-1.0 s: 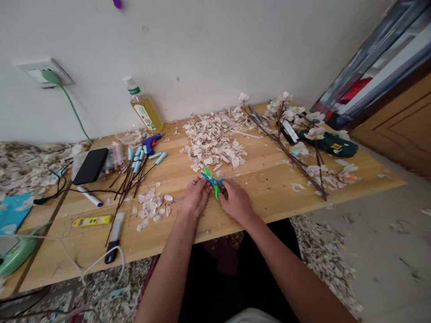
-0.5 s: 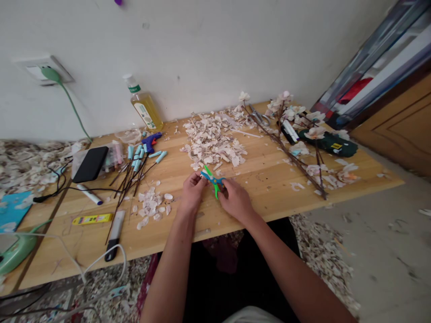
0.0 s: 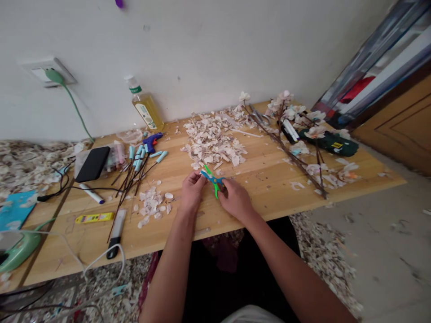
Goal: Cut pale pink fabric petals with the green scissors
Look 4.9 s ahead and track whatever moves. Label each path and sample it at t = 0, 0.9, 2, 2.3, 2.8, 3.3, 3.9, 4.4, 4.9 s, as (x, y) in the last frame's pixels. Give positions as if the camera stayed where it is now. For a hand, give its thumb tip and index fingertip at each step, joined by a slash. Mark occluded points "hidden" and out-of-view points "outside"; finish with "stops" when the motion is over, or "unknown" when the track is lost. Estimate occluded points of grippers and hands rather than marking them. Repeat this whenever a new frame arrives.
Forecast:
green and blue scissors: (213, 179) (214, 179) (213, 179) (214, 180) (226, 176) (211, 187) (220, 199) (241, 222) (260, 243)
left hand: (207, 175)/(206, 174) (207, 175)/(208, 174) (206, 174)/(207, 174) (206, 175)/(207, 175) (204, 174)/(206, 175) (207, 175)/(206, 175) (169, 203)/(167, 193) (209, 163)/(210, 157) (211, 167)/(213, 168)
right hand: (220, 191)/(220, 188) (221, 190)/(220, 187) (221, 191)/(220, 188) (221, 190)/(220, 188) (228, 185)/(225, 183) (219, 197)/(217, 183) (216, 211)/(214, 205) unknown

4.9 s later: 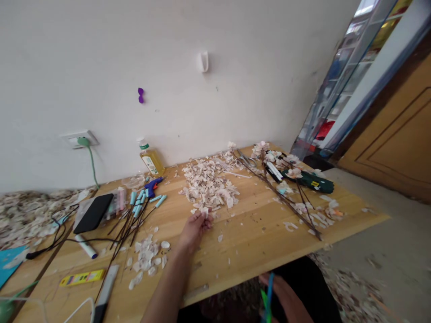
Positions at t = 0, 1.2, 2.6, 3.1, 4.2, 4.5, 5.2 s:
green and blue scissors: (268, 303) (206, 220) (207, 223) stops
pale pink fabric petal: (205, 214) (192, 218) (192, 221) (193, 220) (194, 217) stops
left hand: (207, 212)/(210, 211) (196, 220)/(192, 222) (200, 220)/(199, 221) stops
right hand: (263, 297)/(255, 268) (210, 233)/(210, 227) (214, 235)/(212, 228) stops

